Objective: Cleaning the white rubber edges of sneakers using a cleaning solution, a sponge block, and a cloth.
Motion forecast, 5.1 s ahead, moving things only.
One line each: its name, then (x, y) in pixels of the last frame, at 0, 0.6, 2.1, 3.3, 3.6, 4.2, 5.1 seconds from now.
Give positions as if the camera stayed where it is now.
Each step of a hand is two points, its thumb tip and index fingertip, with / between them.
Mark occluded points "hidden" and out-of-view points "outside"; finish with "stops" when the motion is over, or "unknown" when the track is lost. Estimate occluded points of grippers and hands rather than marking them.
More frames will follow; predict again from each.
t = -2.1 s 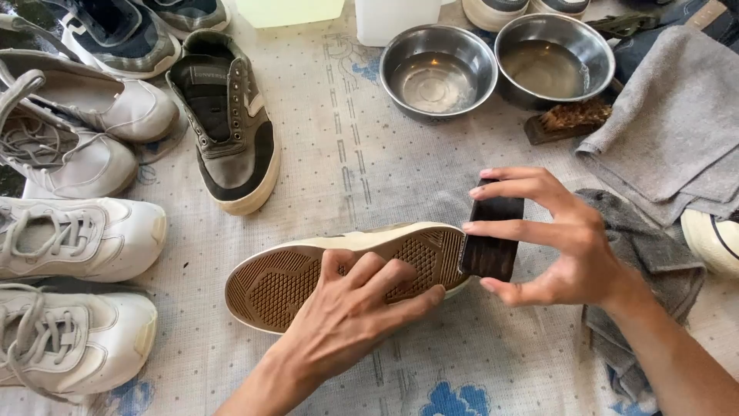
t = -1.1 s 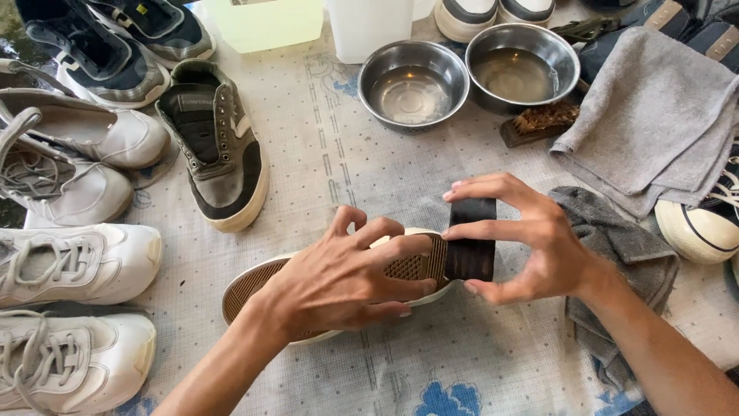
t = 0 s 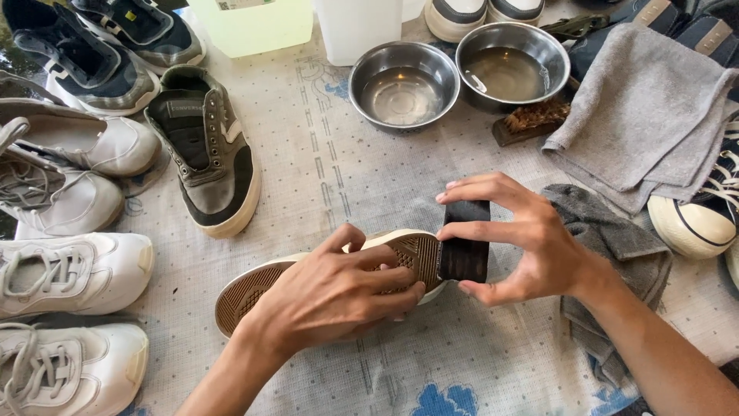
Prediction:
black block-shaped scrub brush: (464, 240) (464, 240) (470, 245) (470, 241) (470, 243) (466, 233) (384, 252)
left hand: (411, 302)/(413, 288) (402, 310)/(417, 287) (419, 293)/(425, 294) (432, 292)/(426, 290) (413, 296)/(416, 307) (405, 282)/(407, 246) (391, 303)/(375, 208)
right hand: (455, 282)/(441, 235) (455, 279)/(442, 234) (460, 288)/(445, 240) (458, 278)/(444, 234) (458, 284)/(445, 234) (458, 280)/(448, 220) (438, 301)/(441, 277)

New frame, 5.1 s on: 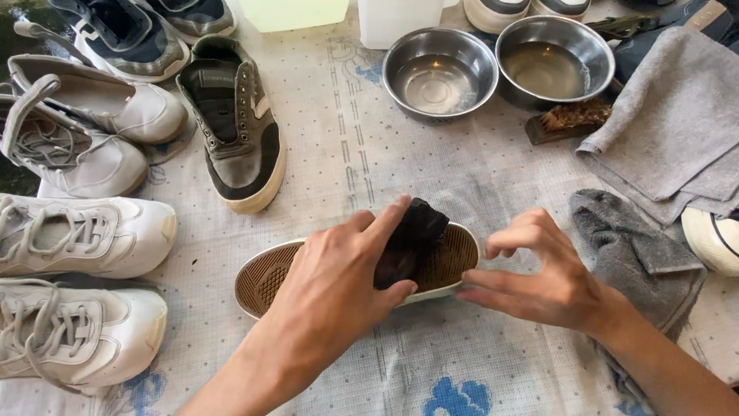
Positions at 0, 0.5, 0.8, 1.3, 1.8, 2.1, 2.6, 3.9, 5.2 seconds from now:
black block-shaped scrub brush: (410, 240) (411, 243) (412, 244) (416, 243) (417, 242) (419, 242) (419, 243) (426, 245) (427, 252)
left hand: (413, 292)/(405, 195) (412, 300)/(405, 210) (410, 298)/(406, 211) (413, 300)/(410, 212) (413, 300)/(409, 210) (413, 300)/(409, 210) (412, 300)/(411, 213) (415, 305)/(415, 215) (415, 309)/(416, 223)
right hand: (460, 294)/(467, 270) (452, 288)/(458, 278) (453, 289)/(456, 275) (454, 290)/(461, 280) (452, 290)/(460, 275) (453, 291)/(460, 276) (456, 291)/(459, 278) (451, 292)/(460, 276) (452, 295)/(451, 281)

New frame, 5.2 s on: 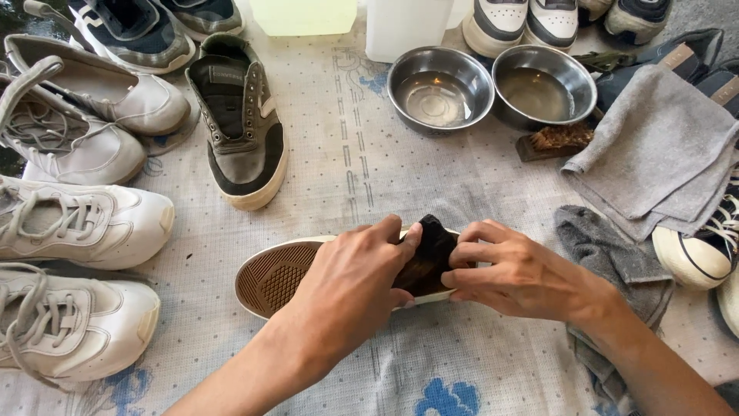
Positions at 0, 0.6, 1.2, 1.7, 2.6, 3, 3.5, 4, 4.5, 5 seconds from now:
black block-shaped scrub brush: (425, 255) (427, 251) (429, 265) (446, 245) (443, 216) (441, 271) (459, 258) (466, 255) (484, 248) (488, 227)
left hand: (410, 310)/(416, 227) (413, 306)/(418, 222) (405, 270)/(425, 206) (367, 250)/(384, 198) (334, 251)/(375, 191) (358, 245)/(374, 192) (362, 245)/(374, 194) (362, 243)/(377, 194) (369, 240)/(385, 198) (368, 242)/(386, 199)
right hand: (449, 297)/(448, 284) (460, 286)/(467, 275) (416, 320)/(425, 232) (427, 286)/(433, 213) (426, 245)/(432, 197) (428, 315)/(417, 258) (450, 307)/(439, 248) (452, 304)/(445, 248) (465, 290)/(468, 237) (473, 266)/(483, 215)

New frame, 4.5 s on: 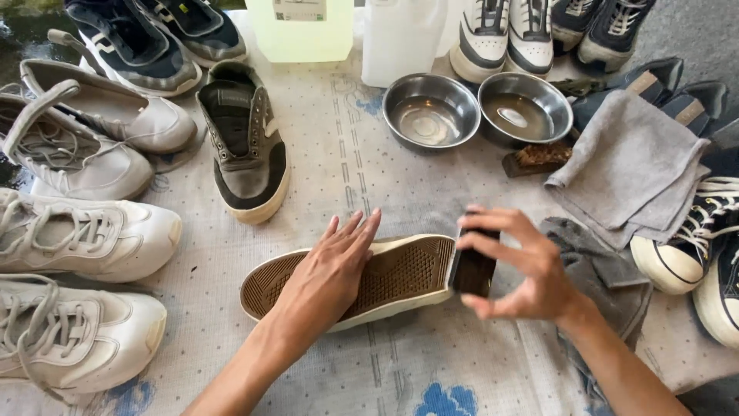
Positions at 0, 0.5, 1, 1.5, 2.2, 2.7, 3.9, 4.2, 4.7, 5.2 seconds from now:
black block-shaped scrub brush: (475, 257) (478, 238) (478, 233) (468, 209) (458, 211) (464, 213) (488, 235) stops
left hand: (367, 251)/(382, 212) (367, 253)/(383, 212) (368, 253)/(384, 214) (370, 253)/(383, 216) (354, 256)/(378, 215) (360, 254)/(376, 212) (428, 263)/(439, 242) (428, 262)/(438, 241) (429, 259)/(440, 241) (422, 257)/(435, 240)
right hand: (459, 298)/(460, 247) (466, 274)/(473, 227) (467, 261)/(475, 218) (455, 240)/(449, 200) (447, 253)/(431, 205) (455, 257)/(439, 210) (474, 272)/(466, 214) stops

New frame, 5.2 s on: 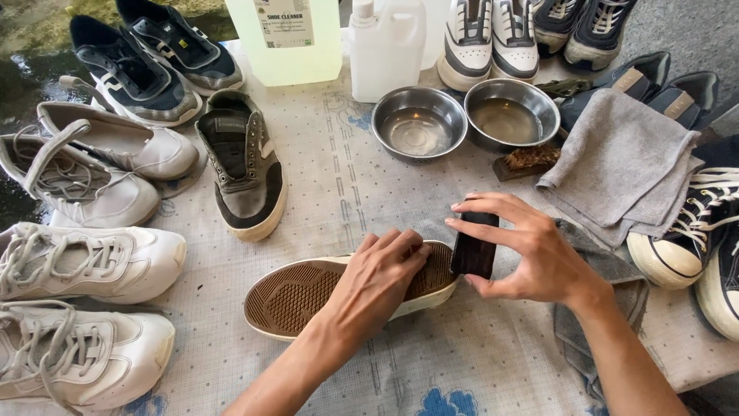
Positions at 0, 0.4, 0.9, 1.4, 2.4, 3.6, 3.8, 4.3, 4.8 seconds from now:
left hand: (414, 264)/(425, 248) (414, 262)/(425, 263) (424, 257)/(430, 251) (423, 261)/(432, 251) (425, 249)/(417, 259) (422, 247)/(427, 258) (407, 248)/(428, 253) (405, 245)/(435, 245) (401, 238)/(435, 241)

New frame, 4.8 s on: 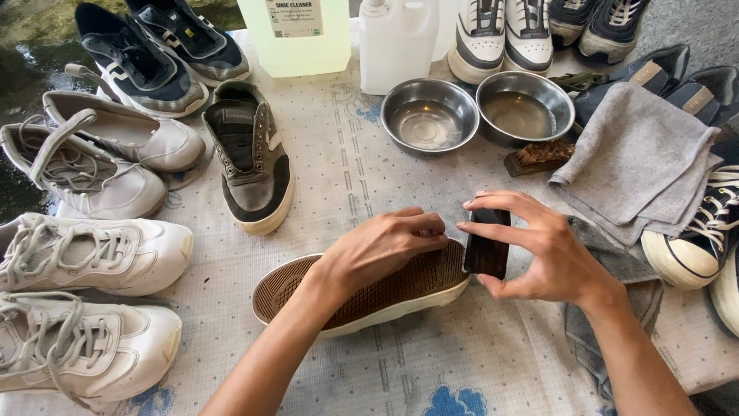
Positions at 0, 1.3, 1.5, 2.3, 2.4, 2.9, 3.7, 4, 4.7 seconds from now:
black block-shaped scrub brush: (487, 243) (487, 243) (489, 243) (478, 245) (461, 248) (445, 227) (423, 260) (436, 232) (455, 250)
left hand: (411, 234)/(446, 237) (427, 244)/(438, 245) (444, 237)/(440, 240) (384, 228)/(380, 218) (372, 318)/(367, 229) (346, 352)/(353, 245) stops
right hand: (476, 271)/(461, 227) (476, 271)/(462, 226) (476, 274)/(462, 226) (466, 279)/(464, 229) (446, 288)/(446, 235) (431, 268)/(421, 223) (396, 290)/(405, 240) (399, 252)/(425, 216) (427, 279)/(435, 236)

